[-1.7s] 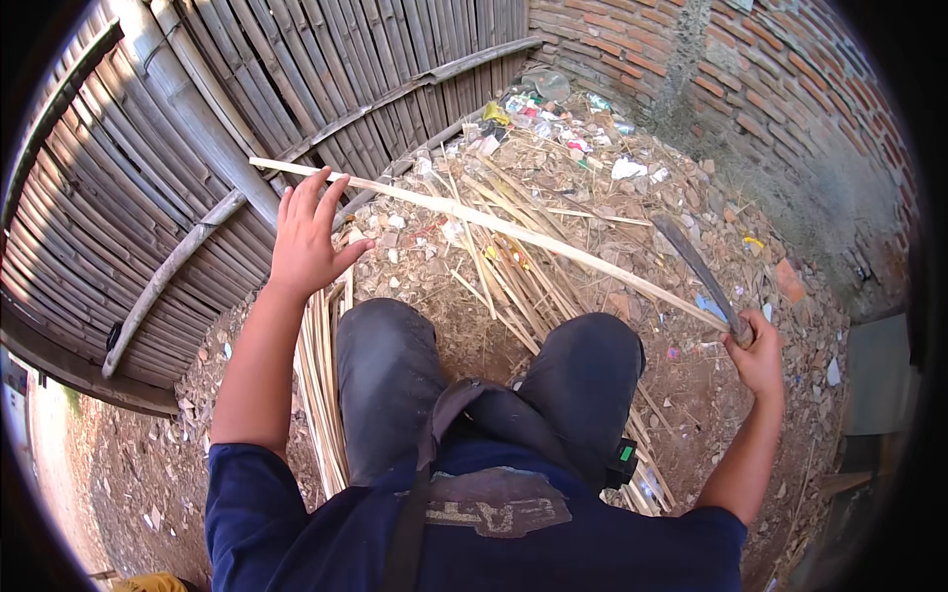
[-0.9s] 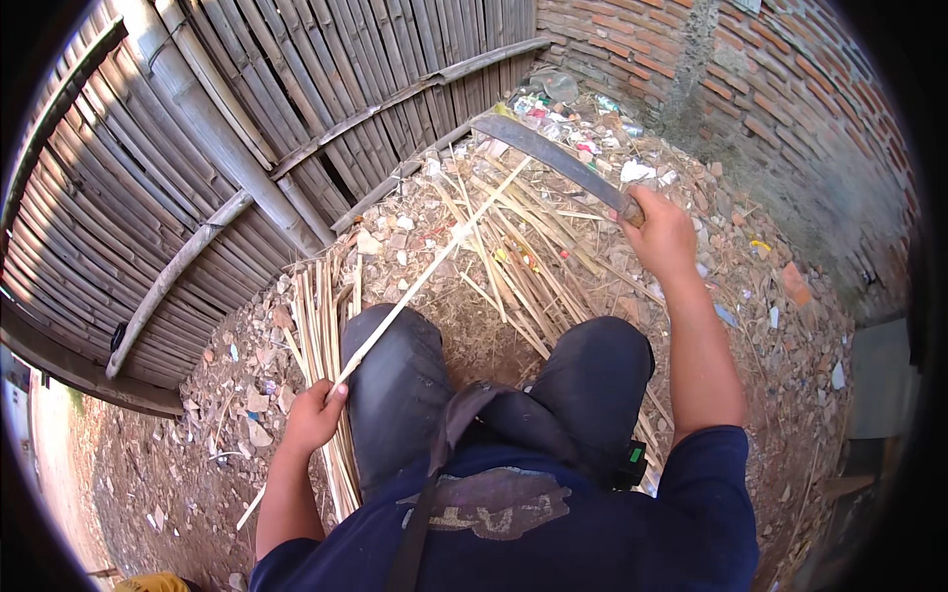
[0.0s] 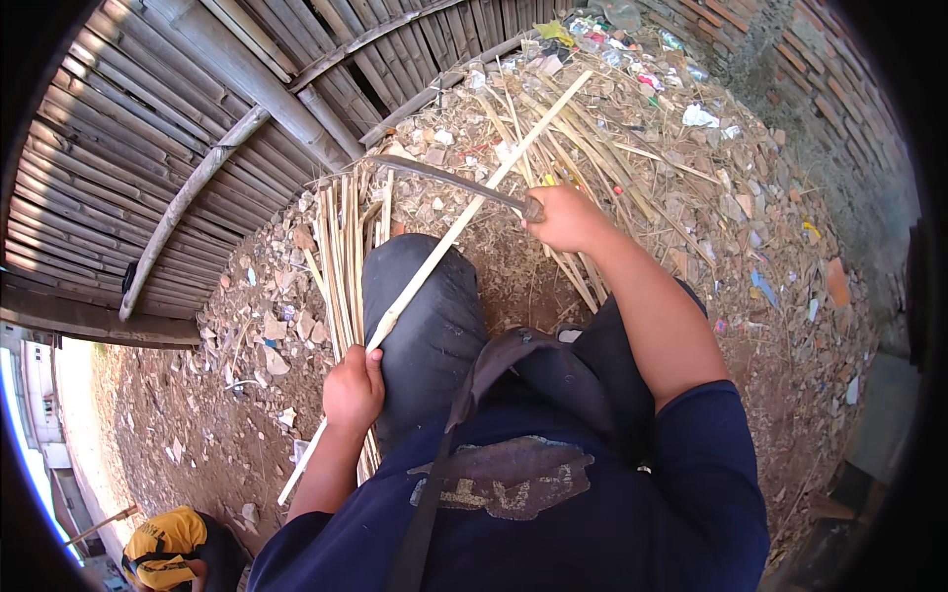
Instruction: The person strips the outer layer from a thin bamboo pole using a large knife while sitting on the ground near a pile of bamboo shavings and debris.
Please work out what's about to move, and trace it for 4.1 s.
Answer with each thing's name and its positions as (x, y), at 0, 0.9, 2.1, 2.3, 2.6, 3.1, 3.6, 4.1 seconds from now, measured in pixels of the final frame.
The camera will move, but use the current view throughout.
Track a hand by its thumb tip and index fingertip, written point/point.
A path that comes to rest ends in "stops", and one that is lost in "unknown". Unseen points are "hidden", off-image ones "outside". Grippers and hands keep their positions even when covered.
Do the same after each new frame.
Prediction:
large machete knife: (462, 182) (444, 211) (459, 194) (453, 204) (475, 139) (446, 196) (434, 237) (448, 185)
right hand: (528, 228)/(531, 216) (517, 243)/(518, 229) (528, 237)/(535, 207) (530, 238)/(549, 219) (543, 205)/(548, 187) (536, 224)/(535, 207) (533, 230)/(531, 216) (527, 228)/(525, 204)

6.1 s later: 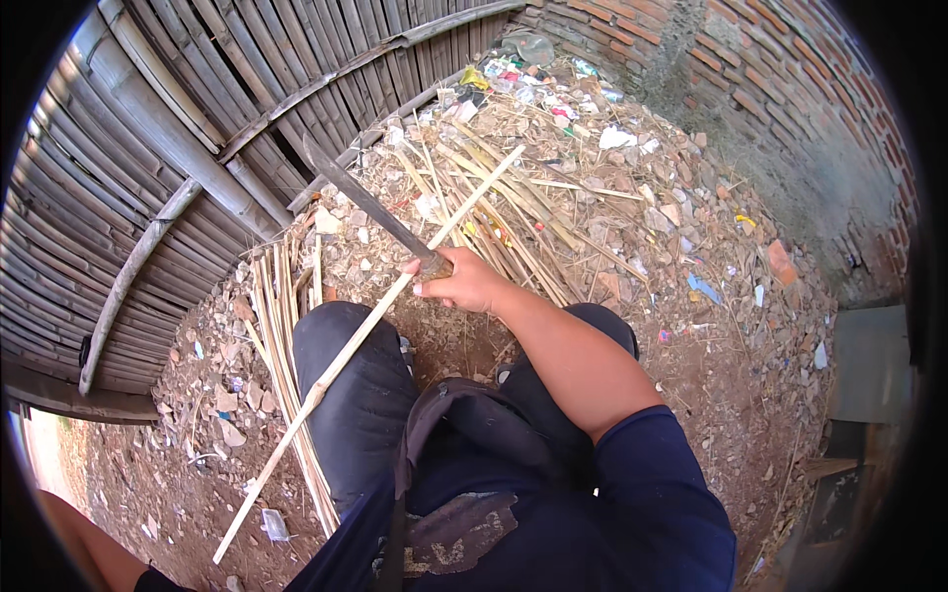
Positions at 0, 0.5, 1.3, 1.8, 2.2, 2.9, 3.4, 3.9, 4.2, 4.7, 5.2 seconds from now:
thin pale bamboo strip: (370, 321) (368, 323) (362, 327) (356, 335) stops
large machete knife: (376, 210) (380, 208) (364, 222) (398, 212) (378, 232) (429, 199) (374, 258) (436, 182) (378, 261) (410, 201) (374, 257)
right hand: (414, 292)/(406, 273) (415, 291)/(408, 273) (414, 292)/(406, 272) (462, 264)/(461, 248) (452, 270)/(454, 257) (471, 245)/(470, 236) (466, 265)/(466, 253) (482, 245)/(478, 231) (466, 262)/(462, 249) (474, 249)/(471, 236) (465, 261)/(463, 251)

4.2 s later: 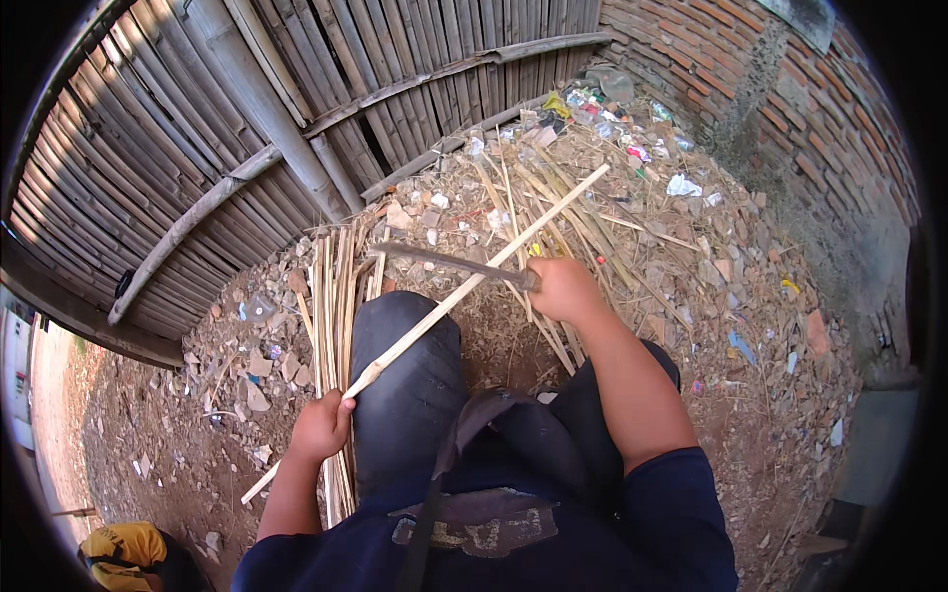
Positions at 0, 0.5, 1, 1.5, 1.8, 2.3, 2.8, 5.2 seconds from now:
large machete knife: (459, 262) (501, 213) (456, 258) (526, 197) (463, 252) (523, 197) (460, 271) (487, 236)
left hand: (352, 399)/(339, 409) (351, 393)/(338, 410) (348, 397)/(339, 413) (351, 394)/(341, 411) (349, 398)/(342, 418) (350, 395)/(342, 415) (353, 395)/(348, 387) (333, 425)/(326, 436)
right hand: (542, 280)/(540, 268) (552, 270)/(551, 258) (542, 280)/(541, 270) (555, 258)/(555, 247) (544, 270)/(545, 257) (556, 261)/(557, 248) (536, 294)/(535, 279) (550, 288)/(548, 279)

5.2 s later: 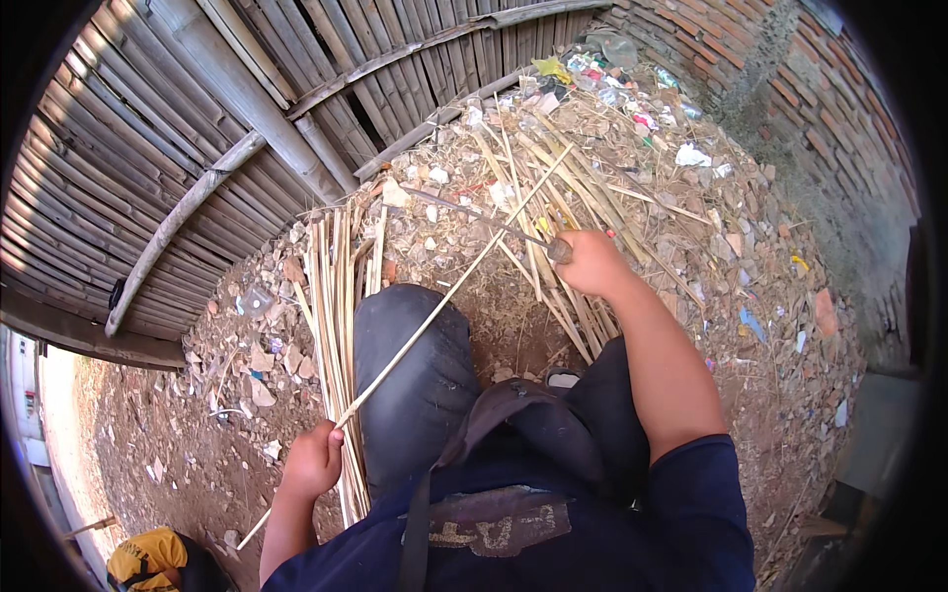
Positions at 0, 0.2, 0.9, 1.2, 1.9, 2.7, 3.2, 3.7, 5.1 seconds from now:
thin pale bamboo strip: (410, 342) (410, 347) (421, 352) (423, 343) (426, 335) (428, 331) (430, 325) (414, 313) (420, 335)
large machete knife: (486, 219) (458, 268) (526, 200) (504, 211) (516, 204) (507, 209) (497, 258) (541, 195) (425, 274)
left hand: (337, 434)/(331, 445) (338, 437)/(332, 445) (340, 428)/(330, 436) (346, 427)/(338, 435) (347, 418)/(338, 425) (345, 416)/(334, 424) (344, 421)/(335, 423) (358, 434)/(350, 442) (367, 419)/(355, 430)
right hand: (558, 273)/(555, 263) (557, 284)/(555, 273) (595, 254)/(593, 241) (579, 264)/(575, 247) (591, 254)/(587, 245) (598, 246)/(596, 236) (596, 270)/(587, 251) (602, 259)/(607, 238) (518, 292)/(514, 280)

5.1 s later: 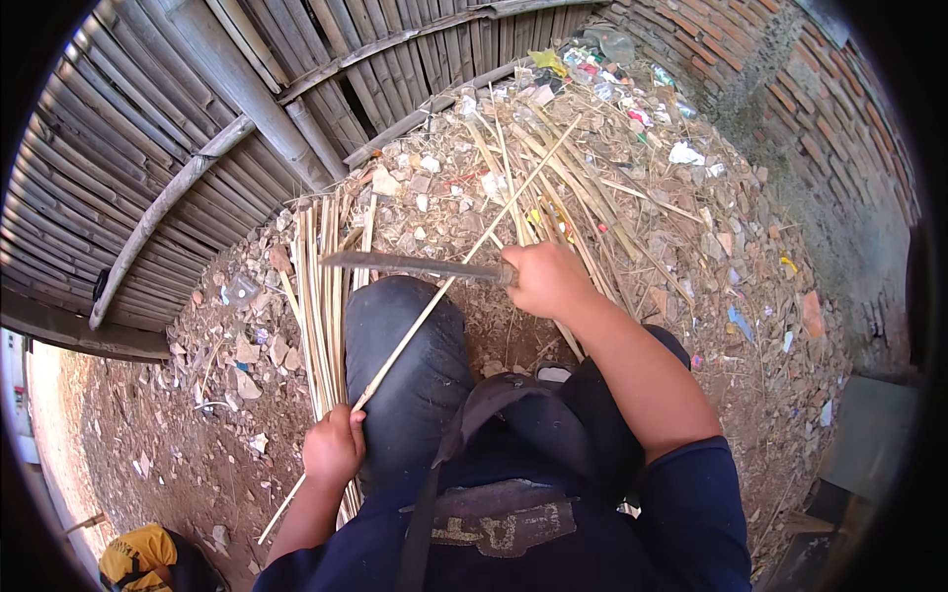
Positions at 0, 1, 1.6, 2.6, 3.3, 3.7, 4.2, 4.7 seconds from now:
thin pale bamboo strip: (415, 327) (416, 322) (426, 324) (426, 324) (426, 317) (423, 316) (420, 318) (421, 307)
large machete knife: (422, 265) (473, 214) (475, 233) (509, 201) (537, 180) (495, 193) (451, 264) (491, 196)
left hand: (359, 413)/(346, 424) (354, 414)/(341, 422) (351, 407)/(338, 413) (347, 400)/(334, 414) (346, 396)/(333, 412) (348, 396)/(339, 414) (341, 402)/(336, 428) (352, 395)/(350, 427)
right hand: (518, 286)/(514, 273) (553, 275)/(548, 264) (574, 261)/(569, 246) (585, 251)/(580, 235) (597, 236)/(596, 222) (571, 248)/(566, 237) (550, 276)/(544, 266) (562, 245)/(559, 237)

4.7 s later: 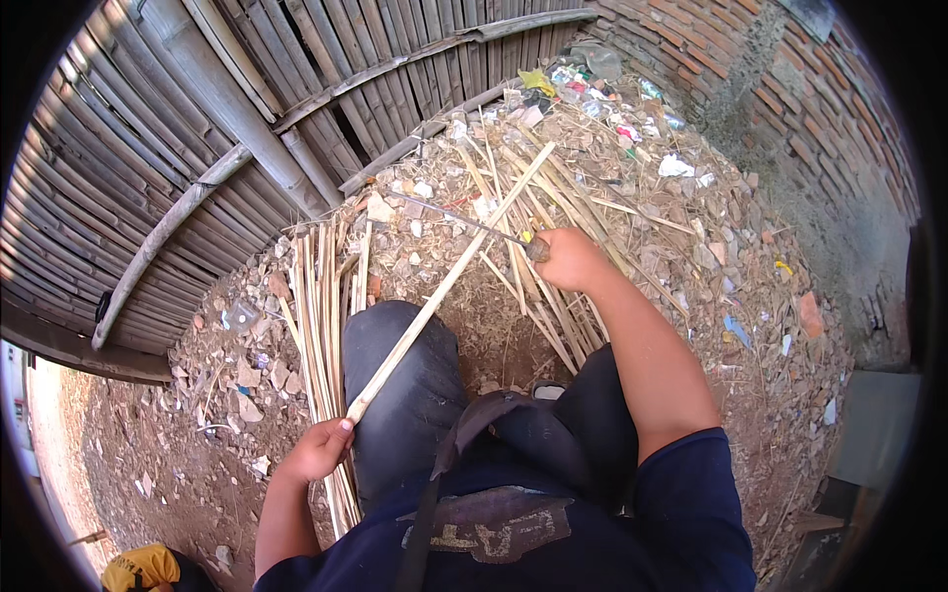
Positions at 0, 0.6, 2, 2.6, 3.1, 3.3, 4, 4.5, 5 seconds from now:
thin pale bamboo strip: (410, 333) (404, 332) (408, 345) (408, 351) (409, 354) (411, 354) (404, 342) stops
large machete knife: (471, 222) (430, 277) (426, 280) (433, 265) (414, 289) (457, 229) (441, 253) (419, 268) (441, 246)
left hand: (349, 420)/(348, 451) (344, 428)/(343, 455) (349, 441)/(342, 451) (354, 437)/(344, 447) (353, 444)/(344, 454) (357, 436)/(348, 447) stops
right hand: (543, 266)/(540, 258) (529, 272)/(524, 259) (523, 287)/(515, 274) (525, 289)/(520, 275) (511, 301)/(505, 282) (537, 269)/(538, 255) (519, 283)/(520, 273) (514, 282)/(513, 269) (527, 281)/(522, 266)

